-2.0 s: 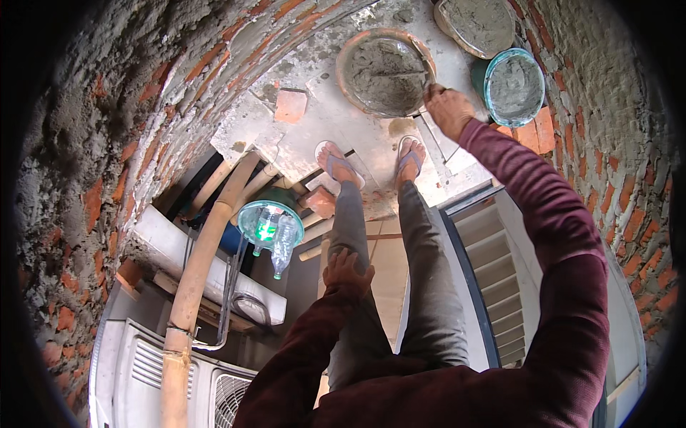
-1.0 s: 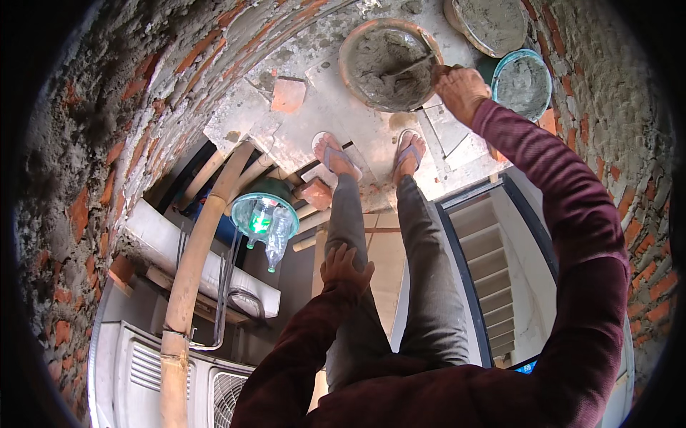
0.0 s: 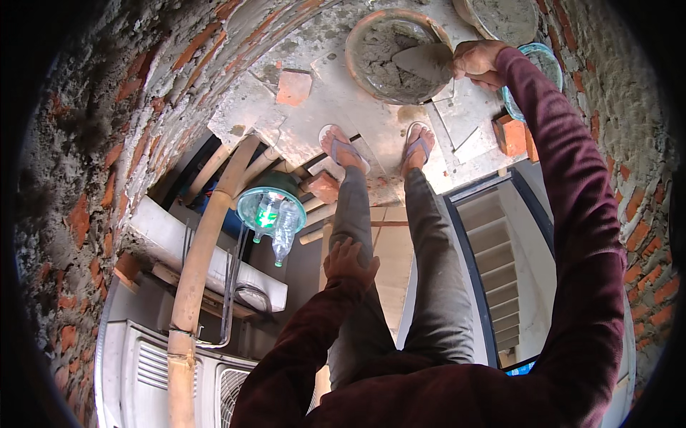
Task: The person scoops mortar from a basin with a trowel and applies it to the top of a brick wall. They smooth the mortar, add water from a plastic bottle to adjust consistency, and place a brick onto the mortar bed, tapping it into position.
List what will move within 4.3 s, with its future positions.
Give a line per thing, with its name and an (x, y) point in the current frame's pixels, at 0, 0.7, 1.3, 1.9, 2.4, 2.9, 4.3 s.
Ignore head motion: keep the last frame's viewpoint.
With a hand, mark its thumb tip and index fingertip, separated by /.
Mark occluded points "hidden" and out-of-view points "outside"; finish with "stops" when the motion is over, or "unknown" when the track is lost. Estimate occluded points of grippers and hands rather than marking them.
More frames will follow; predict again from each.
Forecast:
steel trowel with wooden handle: (431, 61) (452, 56) (397, 82) (418, 74) (409, 55) (431, 73) hidden
left hand: (375, 261)/(358, 245) (371, 260)/(356, 243) (368, 261)/(353, 244) (367, 262)/(354, 245) (365, 261)/(353, 244) (364, 262)/(353, 246) (285, 328)/(251, 326)
right hand: (455, 71)/(456, 74) (479, 92)/(480, 82) (413, 86)/(401, 92) (431, 111)/(433, 108) (417, 83)/(425, 82) (442, 102)/(449, 98) unknown

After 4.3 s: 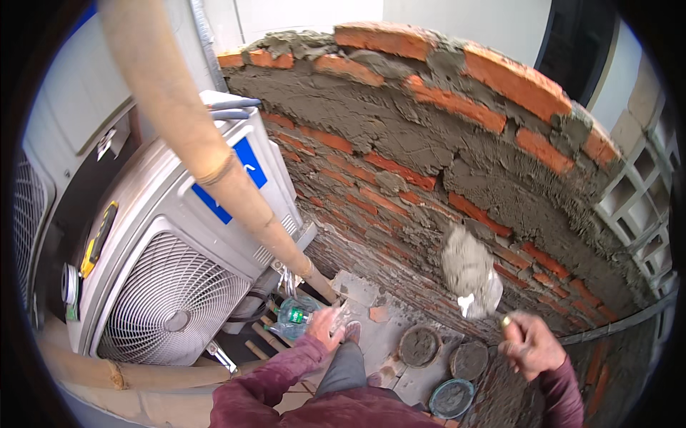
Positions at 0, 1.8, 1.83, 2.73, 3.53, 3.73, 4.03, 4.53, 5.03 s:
steel trowel with wooden handle: (476, 282) (271, 12) (264, 17) (292, 23) (243, 47) (266, 50) (301, 46) (473, 227) (465, 345)
left hand: (341, 334)/(336, 316) (283, 245)/(247, 229) (281, 245)/(244, 231) (276, 247)/(237, 229) (272, 229)/(233, 216) (271, 228)/(232, 215) (261, 234)/(226, 216) (354, 327)/(356, 304) (328, 391)/(332, 375)
right hand: (501, 354)/(502, 343) outside outside (300, 0)/(311, 6) (269, 40)/(273, 35) (293, 37)/(295, 36) (337, 27)/(350, 18) (508, 274)/(516, 261) (441, 361)/(448, 362)

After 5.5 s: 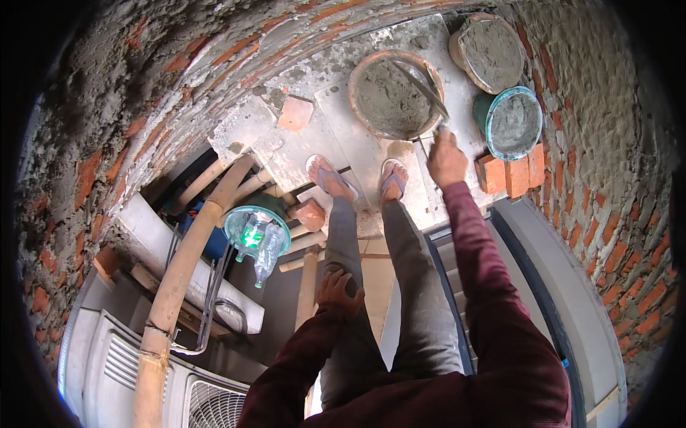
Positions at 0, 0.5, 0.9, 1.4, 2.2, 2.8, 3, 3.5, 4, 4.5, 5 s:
steel trowel with wooden handle: (427, 94) (419, 116) (426, 114) (394, 119) (506, 296) hidden hidden hidden hidden hidden (435, 297)
left hand: (360, 292)/(349, 275) (357, 290)/(346, 274) (355, 289)/(345, 274) (349, 293)/(341, 276) (349, 284)/(331, 264) (288, 280)/(287, 267) (271, 265)/(268, 246) unknown
right hand: (435, 144)/(440, 134) (416, 150)/(424, 140) (427, 141)/(433, 141) (406, 153)/(403, 150) (559, 345)/(559, 331) unknown

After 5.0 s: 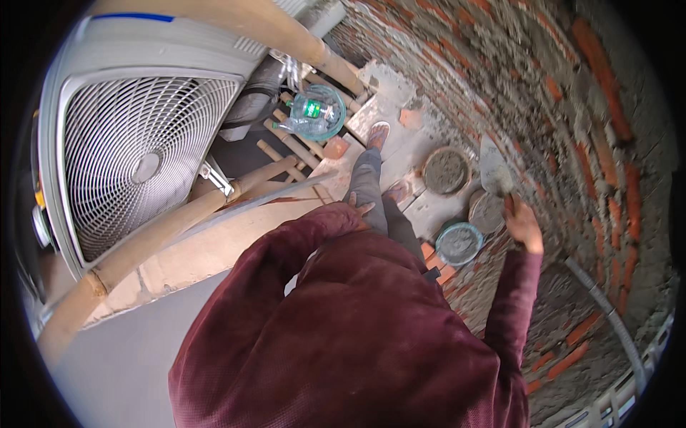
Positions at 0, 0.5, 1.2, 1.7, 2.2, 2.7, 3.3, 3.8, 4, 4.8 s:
steel trowel with wooden handle: (497, 174) (444, 184) (439, 184) (439, 184) (439, 184) (439, 184) hidden hidden hidden hidden
orange clay brick: (435, 263) (435, 263) (435, 263) (436, 264) (436, 264) (431, 287) (496, 173) hidden hidden hidden
left hand: (367, 226)/(368, 203) (339, 240)/(347, 207) (344, 197)/(365, 173) (349, 193)/(372, 170) (348, 197)/(371, 173) (407, 257)/(409, 232) (488, 176)/(509, 152) unknown
right hand: (506, 206)/(508, 193) (430, 184)/(427, 185) (425, 276)/(425, 282) (421, 263)/(433, 276) (422, 268)/(428, 277) (411, 295)/(411, 285) (548, 214)/(511, 167) unknown

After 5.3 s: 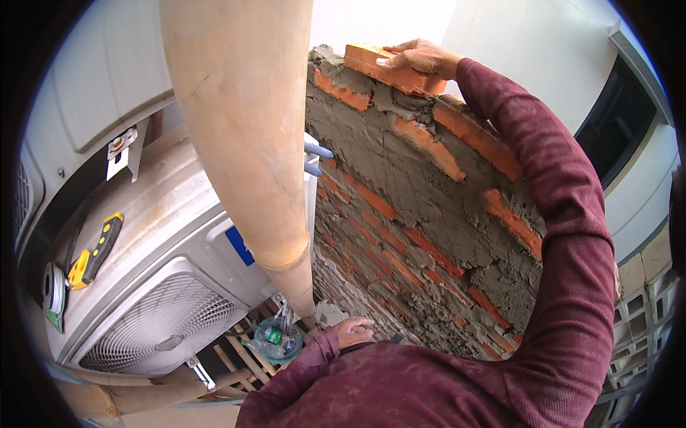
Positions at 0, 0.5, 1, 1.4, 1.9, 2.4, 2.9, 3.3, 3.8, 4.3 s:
orange clay brick: (393, 70) (391, 71) (383, 69) (378, 71) (381, 72) (378, 74) (378, 74) (383, 76) (399, 73) (382, 76)
left hand: (370, 335)/(373, 324) (373, 337)/(376, 325) (375, 336)/(377, 326) (374, 336)/(378, 325) (374, 330)/(378, 322) (366, 326)/(372, 318) (361, 334)/(366, 323) (368, 326)/(373, 312) (366, 327)/(369, 316) (361, 318)/(365, 307)
right hand: (377, 66)/(387, 52) (375, 67)/(381, 53) (366, 69)/(374, 51) (366, 68)/(374, 55) (361, 57)/(360, 53) (357, 58)/(358, 53) (365, 54)/(367, 53) (368, 56)/(368, 54) (360, 53)/(360, 51) (358, 53)/(357, 55)

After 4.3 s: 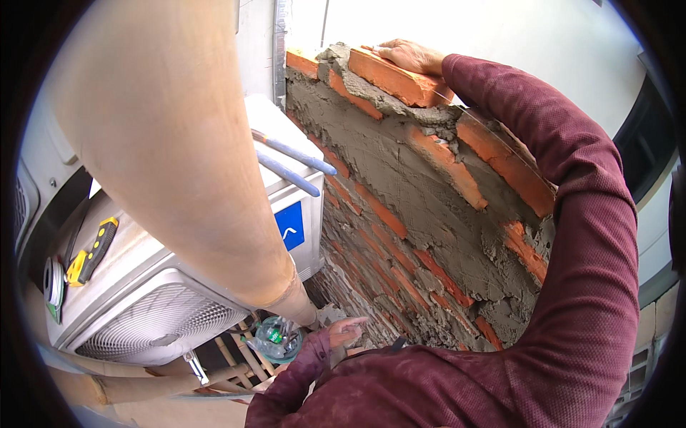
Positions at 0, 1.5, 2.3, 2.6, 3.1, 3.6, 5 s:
left hand: (360, 334)/(366, 322) (359, 344)/(366, 331) (353, 337)/(359, 324) (356, 343)/(362, 330) (345, 347)/(354, 334) (346, 353)/(351, 348) (273, 412)/(274, 406)
right hand: (373, 51)/(373, 53) (372, 52)/(369, 50) (375, 51)/(373, 50) (376, 54)/(373, 51) (374, 49)/(372, 45) (372, 19)/(378, 12) outside

